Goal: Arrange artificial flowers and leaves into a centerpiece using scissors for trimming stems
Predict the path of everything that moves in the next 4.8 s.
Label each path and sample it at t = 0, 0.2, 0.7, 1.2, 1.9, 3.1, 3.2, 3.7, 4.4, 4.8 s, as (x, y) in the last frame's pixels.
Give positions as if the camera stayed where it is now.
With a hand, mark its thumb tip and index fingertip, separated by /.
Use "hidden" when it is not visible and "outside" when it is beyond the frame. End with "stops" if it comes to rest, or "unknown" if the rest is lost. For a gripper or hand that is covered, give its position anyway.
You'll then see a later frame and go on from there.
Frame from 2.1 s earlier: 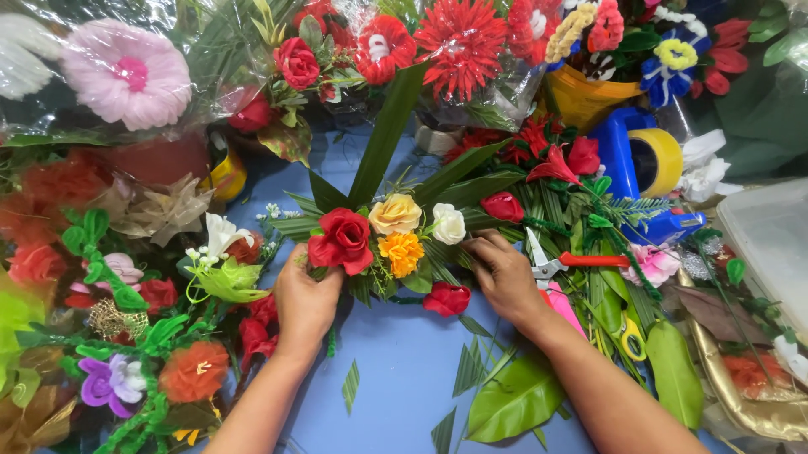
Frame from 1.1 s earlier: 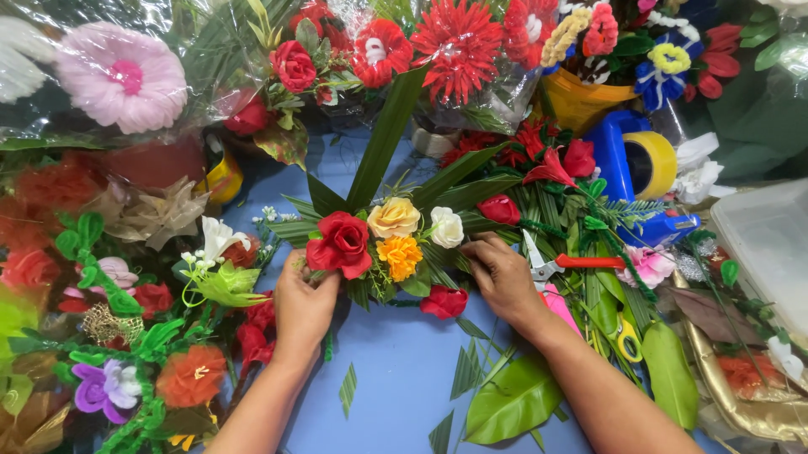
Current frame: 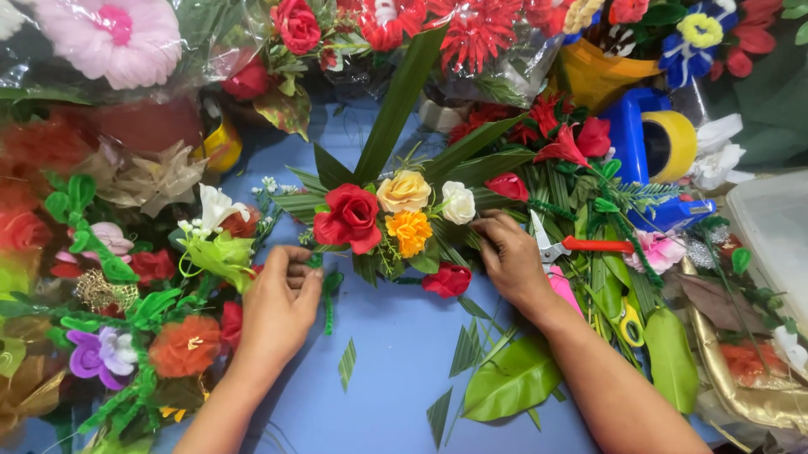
green pipe-cleaner stem with leaves: (330, 288) (323, 275) (300, 278) stops
trimmed palm leaf piece: hidden hidden hidden hidden (479, 267) (478, 286) (478, 287) (469, 290) (423, 294) (400, 295)
left hand: (320, 275)/(309, 260) (339, 315)/(328, 300) (335, 335)/(312, 306) (445, 386)/(471, 348) (456, 359)/(463, 313) (456, 347)/(458, 337) (455, 346)/(456, 337) (438, 331)/(457, 329) (408, 310)/(412, 314) (374, 300)/(381, 314)
right hand: (479, 239)/(468, 229) (481, 238)/(471, 229) (480, 237)/(470, 225) (496, 241)/(476, 224) (515, 265)/(495, 267) (480, 286)/(481, 267) (480, 294)/(483, 278) (472, 291)/(478, 287) (494, 251)/(493, 249) (481, 246)/(482, 243)

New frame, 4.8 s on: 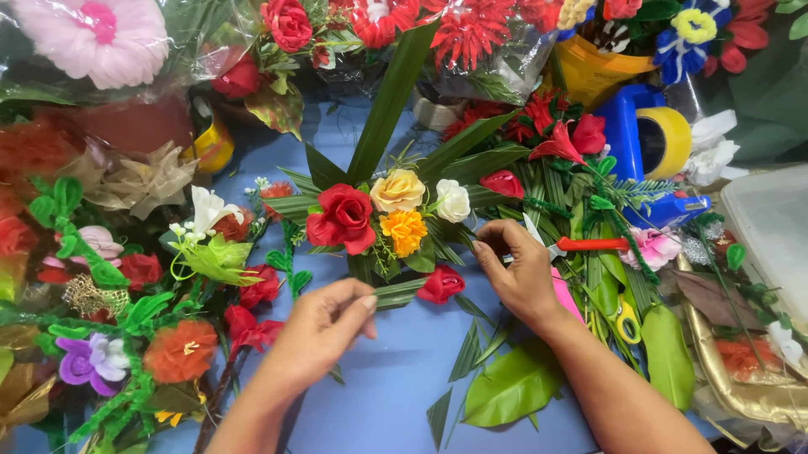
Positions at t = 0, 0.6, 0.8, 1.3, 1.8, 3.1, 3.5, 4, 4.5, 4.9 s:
trimmed palm leaf piece: (396, 294) (297, 260) (296, 252) (303, 290) (357, 319) stops
left hand: (370, 298)/(377, 312) (276, 269)/(288, 276) (275, 259)/(286, 262) (277, 286)/(285, 299) (336, 283)/(328, 300) (326, 248)/(319, 207) (316, 234)/(311, 209) (283, 244)/(291, 241) (329, 257)/(321, 249) (331, 254)/(325, 257)
right hand: (478, 244)/(479, 240) (467, 246)/(474, 234) (467, 245)/(473, 233) (474, 245)/(475, 225) (475, 244)/(473, 226) (483, 240)/(486, 222) (346, 243)/(343, 204) (351, 219)/(324, 188) (343, 205)/(346, 215) (341, 208)/(344, 217)

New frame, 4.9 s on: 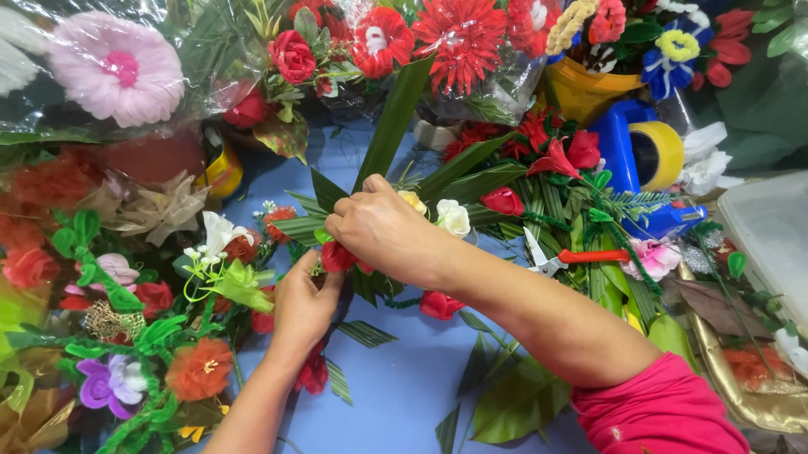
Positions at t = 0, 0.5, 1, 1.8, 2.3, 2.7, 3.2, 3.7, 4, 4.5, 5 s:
branching sprig of tiny white flowers: hidden hidden hidden hidden (198, 257) (210, 250) (223, 242) (234, 236) (177, 195) (65, 203) (109, 246)
white lily with light green leaves: (227, 257) (227, 257) (227, 257) (227, 257) (227, 259) (152, 235) (221, 236) (208, 227) (216, 233) (240, 248) (240, 248)
small orange mesh flower with green stem: (241, 247) (241, 247) (241, 247) (241, 247) (241, 247) (241, 247) (241, 247) (240, 244) (239, 243) (199, 245) (271, 310)
left hand: (339, 271)/(334, 274) (336, 269)/(334, 265) (330, 273)/(324, 252) (319, 351)/(303, 318) (195, 309)/(176, 283) (168, 287)/(143, 287) (258, 278)/(261, 281) (241, 252)/(240, 253) (194, 232)/(187, 230) (83, 230)/(67, 218) (178, 300)/(168, 281)
right hand: (348, 227)/(351, 235) (377, 255)/(354, 219) (539, 252)/(535, 242) (599, 228)/(601, 207) (593, 232)/(596, 211) stops

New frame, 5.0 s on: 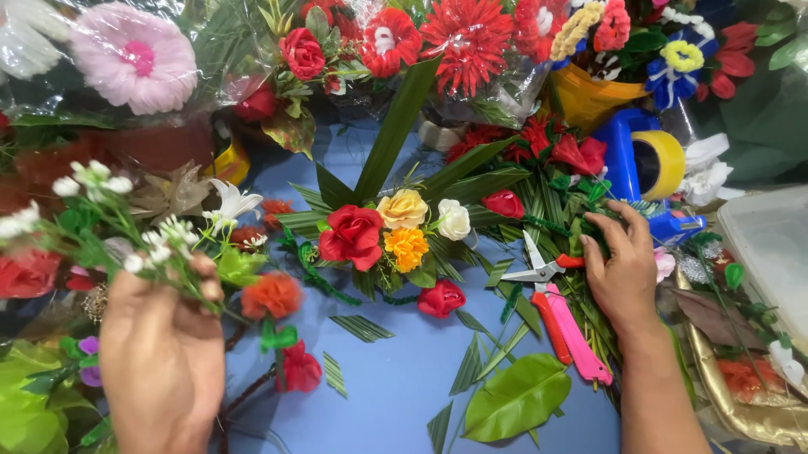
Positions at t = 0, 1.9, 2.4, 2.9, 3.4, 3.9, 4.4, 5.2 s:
branching sprig of tiny white flowers: (120, 227) (574, 306) (577, 302) (573, 270) (587, 246) (578, 243) (564, 258) (543, 263)
small orange mesh flower with green stem: (271, 296) hidden hidden (518, 338) (533, 324) (538, 319) (517, 345) (510, 348)
lime green mesh flower: (35, 401) hidden (99, 224) (82, 239) (63, 256) (63, 256) hidden hidden
right hand: (587, 236)/(591, 214) (498, 325)/(485, 324) (500, 323)/(486, 321) (515, 308)/(500, 310) (529, 278)/(513, 278) (535, 272)/(511, 274) (515, 312)/(487, 302) (497, 315)/(489, 325)

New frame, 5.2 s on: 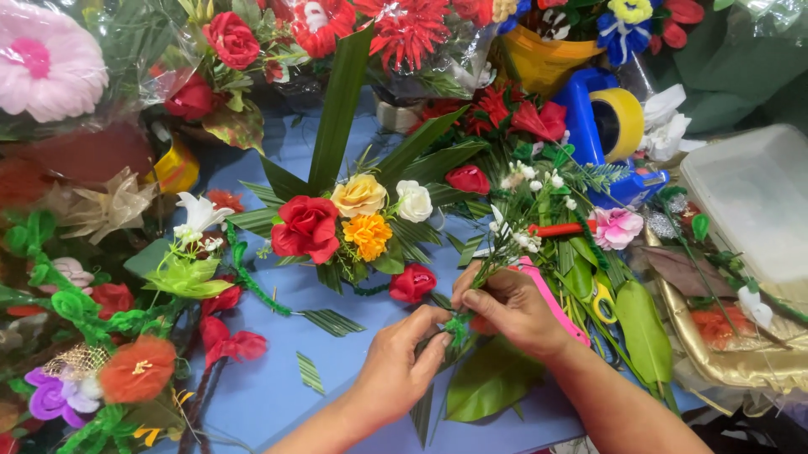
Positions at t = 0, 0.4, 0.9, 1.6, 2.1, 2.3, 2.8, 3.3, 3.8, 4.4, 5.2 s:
branching sprig of tiny white flowers: (508, 235) (489, 235) (468, 246) (465, 242) (465, 258) (468, 246) (483, 235) (542, 250) (548, 259) (530, 265) (564, 273)
small orange mesh flower with green stem: (480, 325) (479, 325) (470, 345) (470, 337) (461, 345) (469, 336) (472, 327) (495, 321) (453, 323) (461, 328) (390, 369)
left hand: (445, 339)/(447, 327) (446, 336)/(451, 328) (456, 342)/(453, 343) (448, 335)/(444, 342) (445, 340)/(438, 347) (446, 341)/(445, 339) (438, 336)/(443, 326) (429, 335)/(428, 307) (372, 314)/(420, 300) (425, 331)/(446, 300) (375, 362)/(390, 344)
right hand: (464, 294)/(457, 305) (467, 293)/(445, 292) (461, 306)/(450, 311) (459, 306)/(467, 289) (456, 316)/(460, 309) (458, 306)/(467, 292) (464, 299)/(471, 271) (490, 280)/(499, 269) (500, 285)/(505, 276) (479, 293)/(481, 285) (507, 296)/(511, 289)

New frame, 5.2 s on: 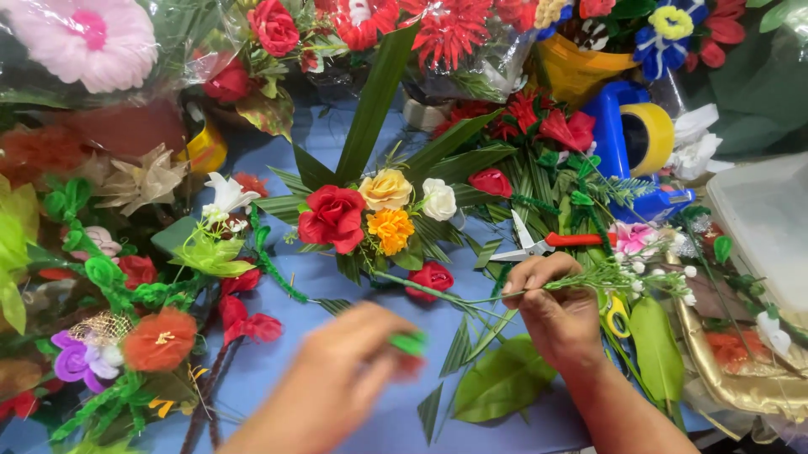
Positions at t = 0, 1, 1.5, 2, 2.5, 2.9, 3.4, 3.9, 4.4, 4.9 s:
branching sprig of tiny white flowers: (587, 279) (592, 266) (585, 265) (585, 263) (584, 260) (601, 230) (599, 198) (585, 192) stops
white lily with light green leaves: (217, 224) (217, 224) (215, 208) (224, 211) (229, 204) (223, 201) (212, 180) (222, 196) stops
small orange mesh flower with green stem: (407, 358) hidden hidden (149, 212) (149, 212) (149, 212) (157, 209) (77, 148) (153, 209) (153, 209)
small sprig of white buds: (227, 228) (227, 228) (237, 223) (245, 219) (252, 216) (206, 205) (59, 189) outside (372, 333) (463, 323)
left hand: (394, 350)/(409, 334) (125, 238)/(123, 239) (159, 220)/(141, 207) (240, 254)/(224, 273) (258, 249)/(241, 254) (208, 234)/(209, 228) (66, 227)/(66, 215) outside/(17, 186) (326, 335)/(341, 321) (432, 345)/(427, 341)
right hand: (528, 296)/(531, 290) (529, 292)/(529, 287) (525, 292)/(525, 290) (524, 292)/(524, 290) (524, 291)/(525, 289) (549, 271)/(544, 267) (567, 227)/(565, 234) (554, 233)/(571, 267) (474, 327)/(471, 294) (457, 328)/(454, 319)

